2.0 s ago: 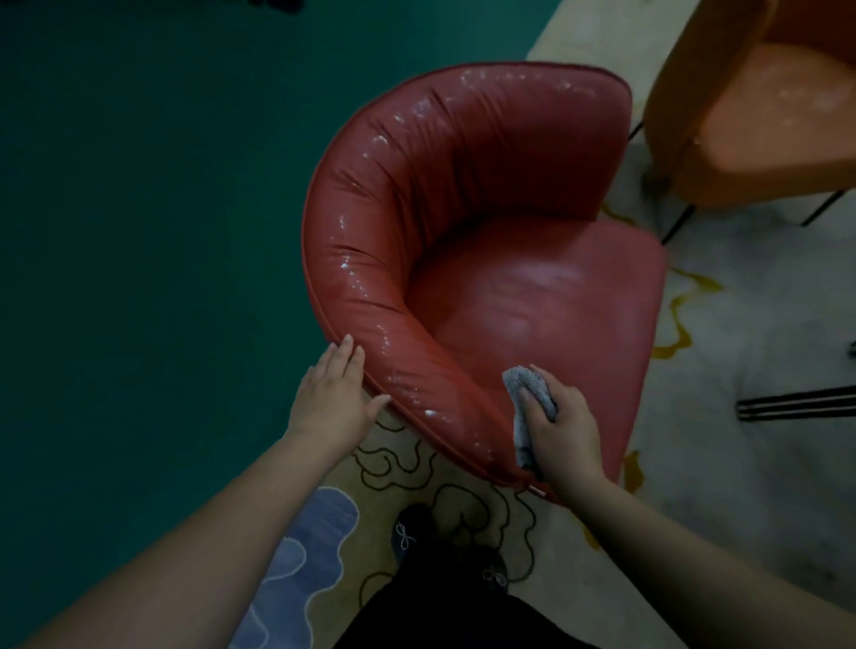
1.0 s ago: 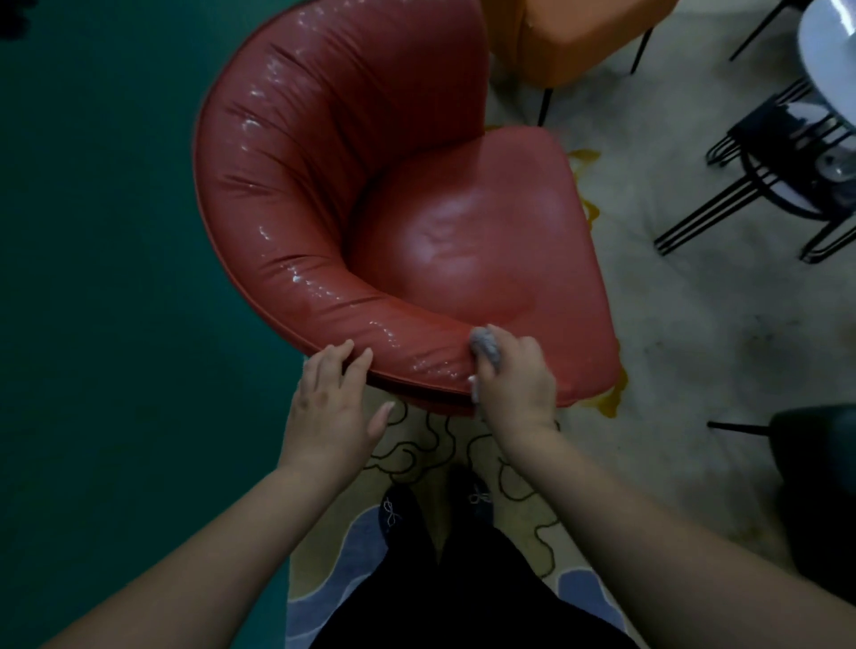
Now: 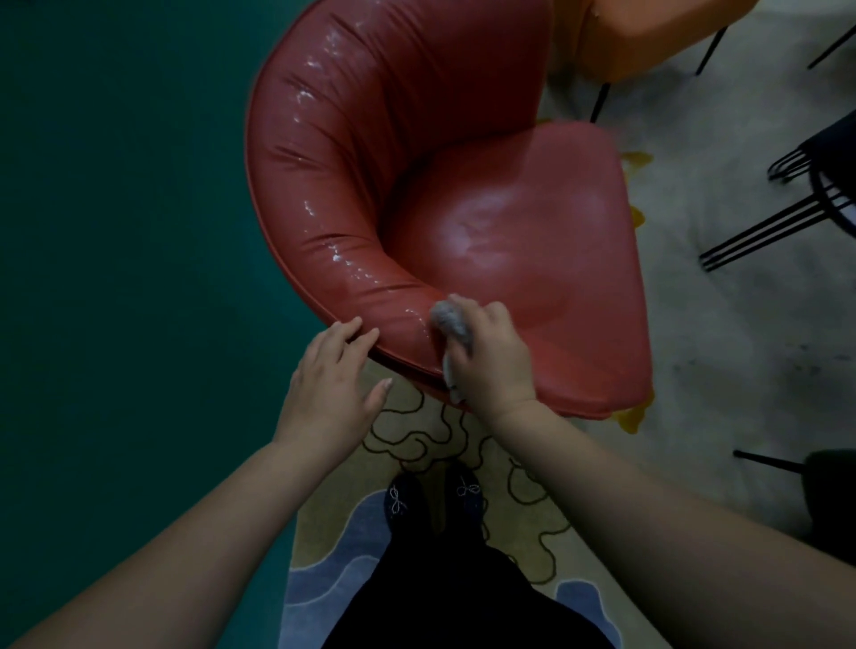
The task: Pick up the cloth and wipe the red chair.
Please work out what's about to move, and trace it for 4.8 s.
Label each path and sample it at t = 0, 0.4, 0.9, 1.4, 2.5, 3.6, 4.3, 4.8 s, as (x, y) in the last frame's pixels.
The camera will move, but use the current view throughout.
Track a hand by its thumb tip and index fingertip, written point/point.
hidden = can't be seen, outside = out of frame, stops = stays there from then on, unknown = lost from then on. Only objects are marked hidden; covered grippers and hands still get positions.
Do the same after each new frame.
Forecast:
small grey cloth: (451, 332) (472, 301) (475, 364) (489, 359) (389, 292) (380, 241) (315, 207) (348, 179)
left hand: (388, 378)/(371, 326) (386, 376)/(370, 325) (387, 381)/(369, 324) (388, 383)/(370, 323) (367, 316)/(295, 276) (320, 281)/(252, 212) (318, 270)/(257, 185) (304, 230)/(247, 152)
right hand: (452, 329)/(455, 292) (470, 302)/(471, 263) (472, 370)/(446, 351) (471, 357)/(457, 349) (392, 303)/(369, 269) (379, 239)/(380, 201) (318, 213)/(308, 170) (345, 180)/(349, 149)

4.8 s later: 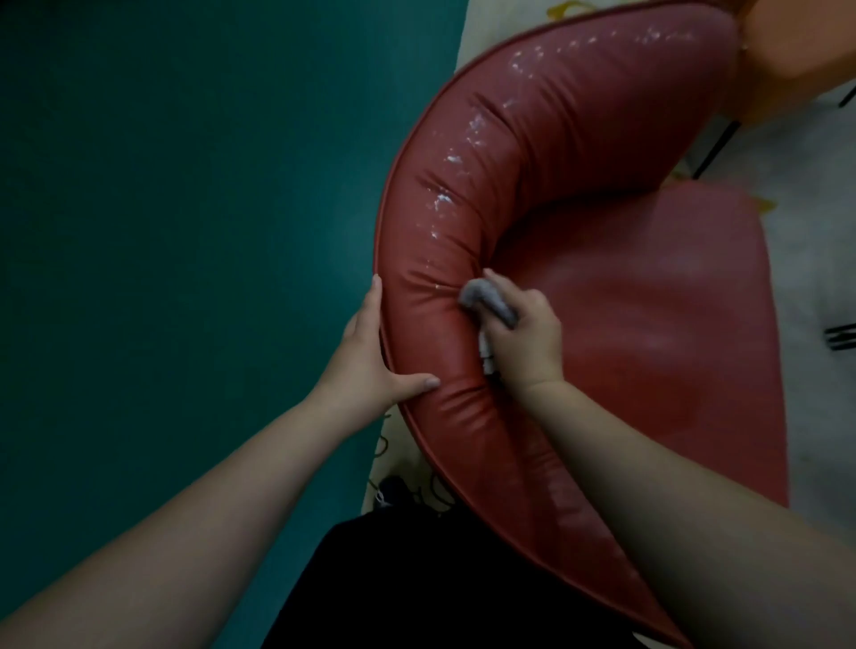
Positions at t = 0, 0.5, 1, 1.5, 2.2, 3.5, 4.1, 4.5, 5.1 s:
small grey cloth: (486, 305) (451, 280) (458, 241) (433, 196) (451, 181) (503, 129) (519, 100) (541, 70) (558, 53)
left hand: (439, 382)/(376, 275) (427, 333)/(384, 224) (410, 287)/(396, 178) (419, 253)/(399, 149) (432, 221)/(414, 121) (433, 157)/(471, 69) (469, 130)/(494, 41) (501, 124)/(510, 29) (502, 127)/(511, 37)
right hand: (482, 308)/(489, 270) (446, 282)/(453, 247) (460, 238)/(477, 215) (432, 192)/(449, 163) (446, 180)/(461, 151) (499, 127)/(523, 97) (514, 103)/(540, 75) (527, 72)/(556, 44) (554, 46)/(581, 28)

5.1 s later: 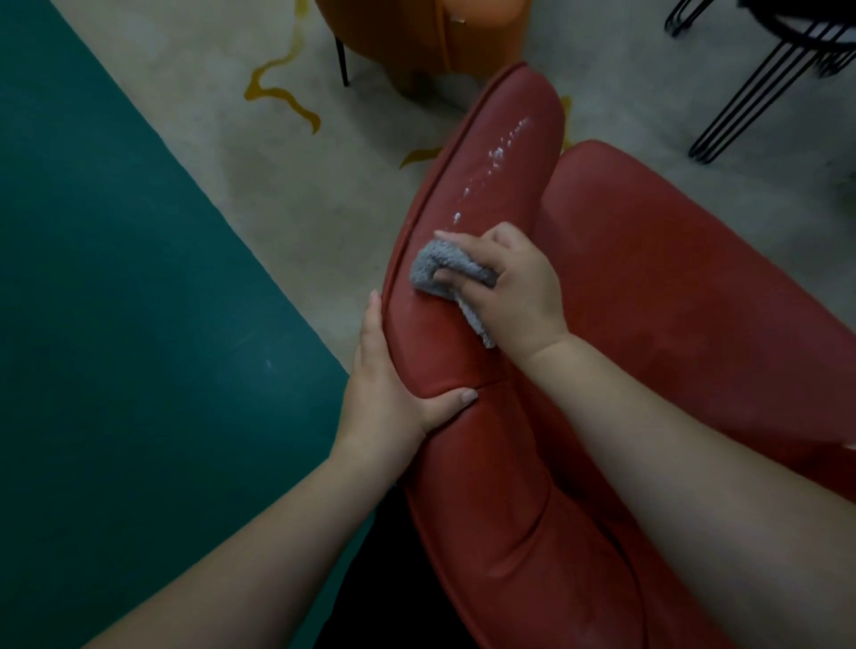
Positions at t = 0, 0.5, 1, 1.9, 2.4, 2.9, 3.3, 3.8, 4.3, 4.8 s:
small grey cloth: (447, 269) (451, 229) (449, 183) (509, 118) (535, 91) (545, 86) (545, 134) (542, 145) (508, 252) (508, 251)
left hand: (478, 397)/(375, 290) (485, 386)/(379, 283) (489, 294)/(401, 207) (500, 230)/(423, 151) (503, 227)/(423, 152) (499, 230)/(421, 156) (499, 232)/(421, 158) (500, 228)/(421, 153) (486, 208)/(419, 158) (465, 195)/(417, 156)
right hand: (438, 268)/(444, 225) (430, 236)/(440, 190) (440, 180)/(448, 146) (499, 108)/(511, 95) (532, 81)/(542, 69) (539, 78)/(540, 74) (538, 126)/(543, 121) (534, 141)/(543, 131) (500, 247)/(507, 229) (500, 247)/(503, 236)

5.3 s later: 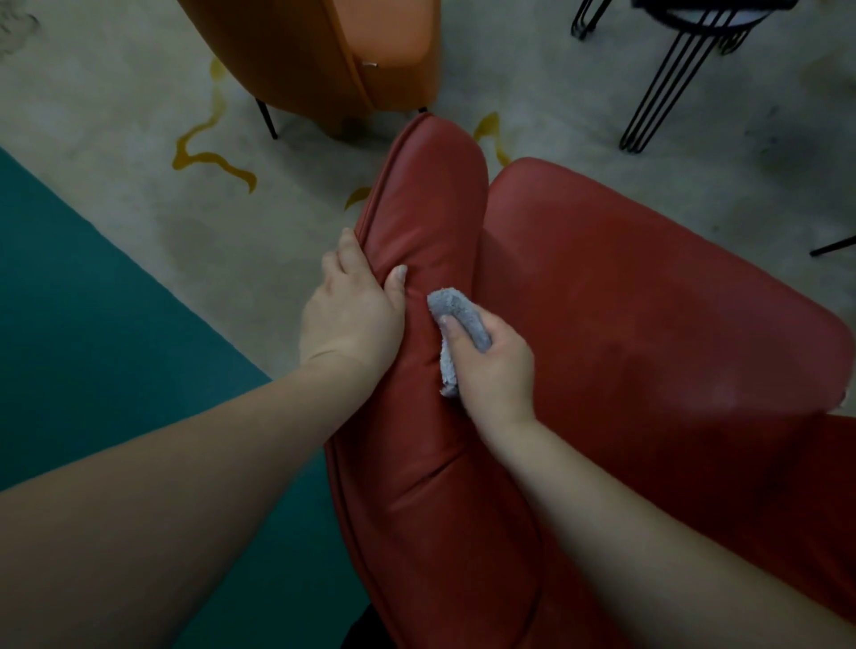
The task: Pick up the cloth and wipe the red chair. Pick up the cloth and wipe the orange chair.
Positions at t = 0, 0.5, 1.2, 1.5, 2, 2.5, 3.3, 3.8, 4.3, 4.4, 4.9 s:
small grey cloth: (455, 321) (509, 455) (444, 402) (221, 304) (208, 156) outside outside outside outside outside outside
left hand: (398, 261)/(340, 226) (415, 286)/(345, 235) (261, 390)/(240, 323) (105, 351)/(103, 276) (98, 236)/(108, 167) (180, 64)/outside outside outside outside outside outside
right hand: (442, 318)/(446, 301) (489, 444)/(490, 440) (428, 376)/(414, 361) (197, 290)/(200, 264) (182, 135)/(201, 120) outside outside outside outside outside outside

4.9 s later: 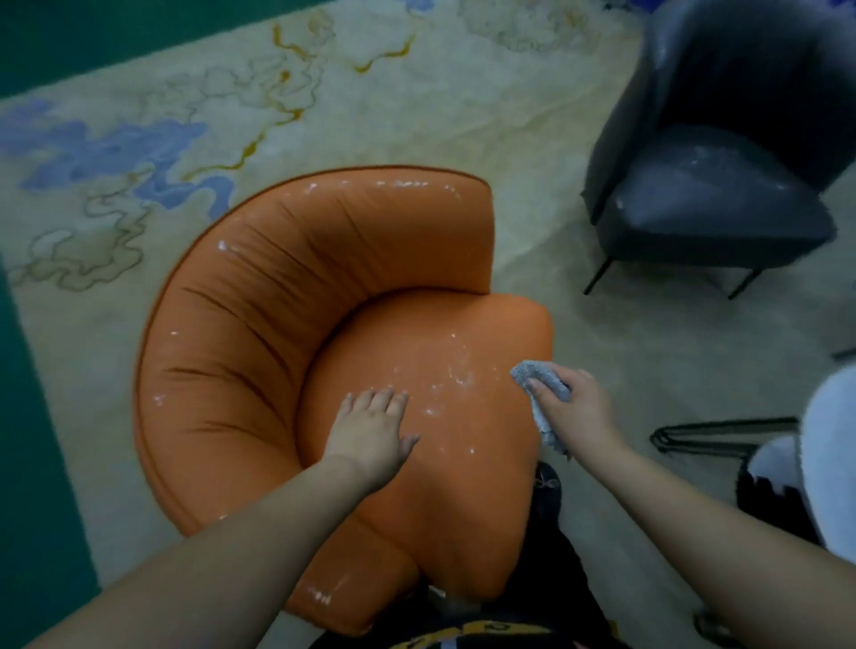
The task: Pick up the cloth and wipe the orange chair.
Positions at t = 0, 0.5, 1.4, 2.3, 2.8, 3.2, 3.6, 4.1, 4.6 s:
small grey cloth: (538, 387) (488, 312) (458, 343) (360, 344) (350, 363) (371, 391) (394, 421) (385, 420) (384, 405)
left hand: (418, 426)/(405, 380) (421, 386)/(385, 367) (411, 449)/(372, 443) unknown
right hand: (530, 384)/(524, 378) (483, 311)/(471, 309) (454, 342)/(440, 333) (356, 342)/(344, 331) (347, 360)/(333, 353) unknown

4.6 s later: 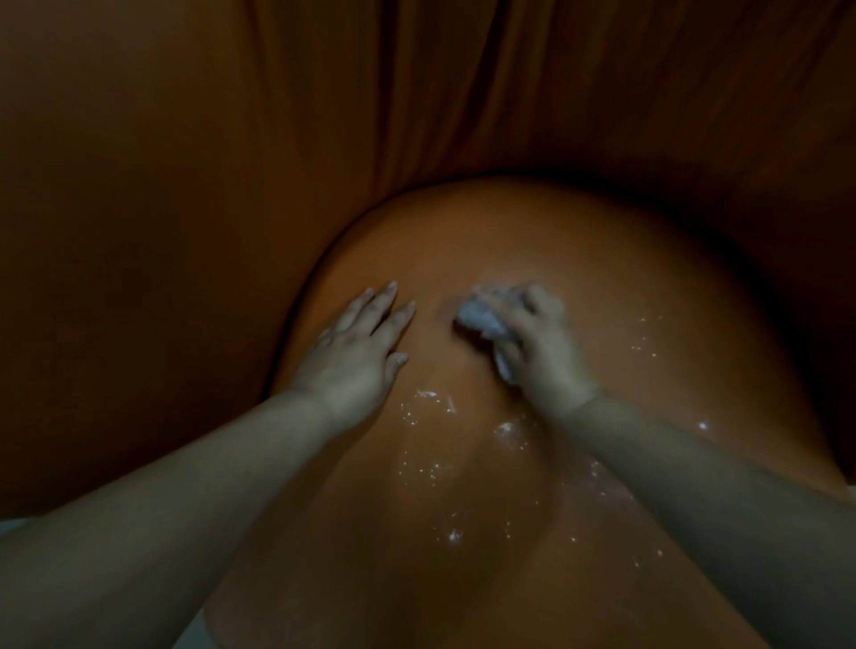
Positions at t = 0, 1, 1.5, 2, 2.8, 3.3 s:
small grey cloth: (487, 318) (642, 269) (675, 330) (684, 393) (647, 411) (570, 390)
left hand: (404, 345)/(410, 296) (553, 328)/(553, 250) (572, 350)/(585, 275) (581, 363)/(593, 283) (504, 371)/(530, 304) (449, 342)/(459, 280)
right hand: (500, 335)/(479, 289) (655, 278)/(633, 240) (690, 349)/(670, 305) (697, 420)/(680, 365) (651, 428)/(661, 392) (574, 412)/(577, 361)

